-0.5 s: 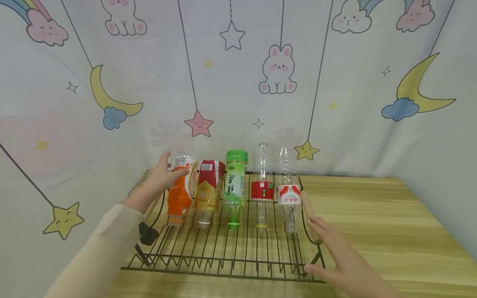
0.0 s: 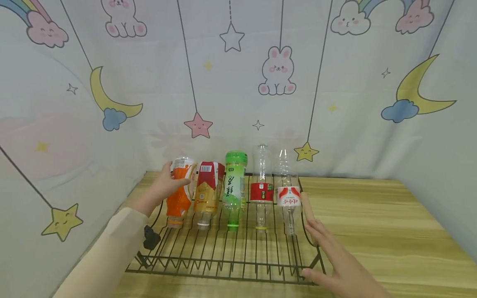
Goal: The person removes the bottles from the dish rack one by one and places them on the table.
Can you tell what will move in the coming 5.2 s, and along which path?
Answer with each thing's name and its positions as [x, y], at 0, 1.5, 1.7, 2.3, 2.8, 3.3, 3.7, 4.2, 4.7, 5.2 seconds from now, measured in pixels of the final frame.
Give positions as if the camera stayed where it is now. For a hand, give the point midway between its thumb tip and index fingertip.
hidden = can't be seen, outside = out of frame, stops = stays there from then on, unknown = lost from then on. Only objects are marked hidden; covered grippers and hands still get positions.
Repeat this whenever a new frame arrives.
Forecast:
orange and white bottle: [180, 192] [180, 186] [178, 181] [179, 170] [195, 167] [220, 171] [240, 180] [261, 197] [274, 208] [279, 216]
left hand: [177, 169] [178, 177] [176, 171] [178, 161] [195, 158] [219, 164] [242, 175] [264, 191] [279, 203] [285, 206]
right hand: [297, 242] [297, 241] [297, 240] [298, 229] [298, 217] [296, 211] [290, 208] [281, 208] [279, 213] [281, 215]

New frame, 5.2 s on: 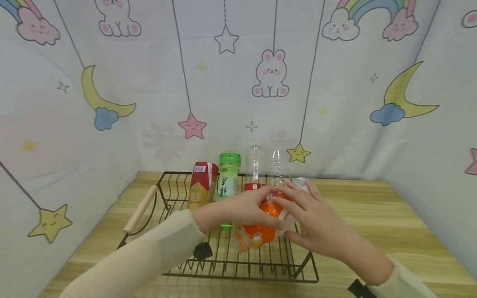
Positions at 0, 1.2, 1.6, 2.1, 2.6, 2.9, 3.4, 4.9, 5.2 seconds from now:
orange and white bottle: [272, 215] [296, 196] [321, 182] [361, 166] [391, 165] [401, 168] [411, 177] [416, 201] [416, 204]
left hand: [277, 206] [273, 190] [245, 173] [207, 158] [193, 156] [192, 161] [194, 169] [196, 180] [197, 182]
right hand: [274, 215] [298, 193] [323, 180] [361, 170] [388, 169] [395, 173] [402, 177] [409, 203] [405, 204]

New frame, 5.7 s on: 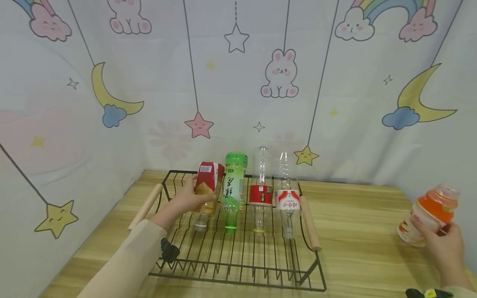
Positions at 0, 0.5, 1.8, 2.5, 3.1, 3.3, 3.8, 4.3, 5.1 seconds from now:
orange and white bottle: [428, 216] [428, 217] [427, 215] [439, 218] stops
red and gold labeled bottle: [206, 194] [206, 194] [207, 194] [206, 185] [209, 173] [212, 170] [228, 168] [246, 169] [266, 180]
left hand: [202, 184] [203, 188] [204, 190] [203, 184] [204, 171] [206, 170] [222, 171] [239, 173] [259, 184]
right hand: [419, 217] [417, 218] [419, 218] [443, 214] [461, 202] [466, 192] [447, 170] [412, 165] [362, 171]

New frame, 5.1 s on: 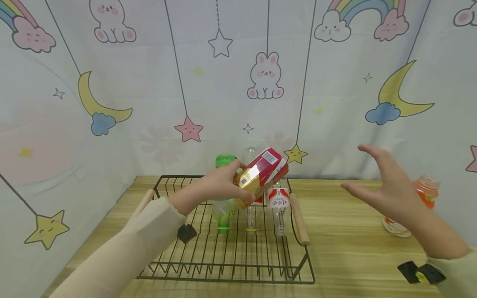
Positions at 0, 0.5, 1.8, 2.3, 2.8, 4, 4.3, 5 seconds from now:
red and gold labeled bottle: [253, 179] [264, 185] [276, 197] [275, 202] [277, 202] [292, 198] [303, 194] [339, 187]
left hand: [247, 183] [256, 188] [273, 197] [274, 198] [277, 201] [270, 185] [261, 175] [238, 166]
right hand: [344, 165] [323, 171] [283, 193] [279, 199] [279, 204] [293, 198] [306, 195] [338, 191]

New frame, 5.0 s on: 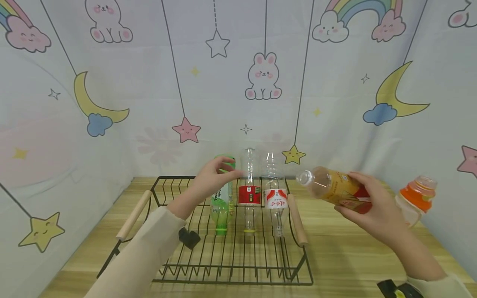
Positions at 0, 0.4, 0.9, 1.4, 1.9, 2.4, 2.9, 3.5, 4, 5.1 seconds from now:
red and gold labeled bottle: [337, 188] [352, 188] [364, 190] [367, 196] [371, 199] [369, 206] [368, 210] [366, 212] [367, 212] [370, 216]
left hand: [236, 167] [226, 167] [220, 170] [217, 174] [217, 178] [218, 182] [220, 187] [220, 190] [221, 192] [221, 185]
right hand: [336, 192] [349, 193] [361, 192] [367, 195] [369, 198] [369, 204] [364, 207] [362, 209] [362, 211] [383, 201]

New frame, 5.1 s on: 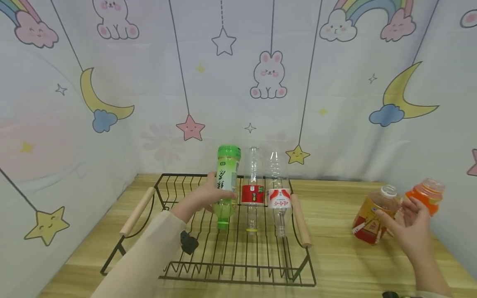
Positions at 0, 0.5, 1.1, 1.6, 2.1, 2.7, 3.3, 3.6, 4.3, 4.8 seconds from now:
green tea bottle: [227, 185] [227, 178] [241, 177] [254, 182] [268, 189] [277, 199] [282, 206] [284, 209] [290, 206] [313, 195]
left hand: [224, 184] [224, 176] [237, 179] [248, 184] [262, 192] [274, 200] [278, 209] [280, 210] [284, 202] [278, 187]
right hand: [390, 203] [395, 186] [368, 176] [334, 179] [314, 185] [296, 195] [284, 206] [282, 207] [288, 205] [311, 196]

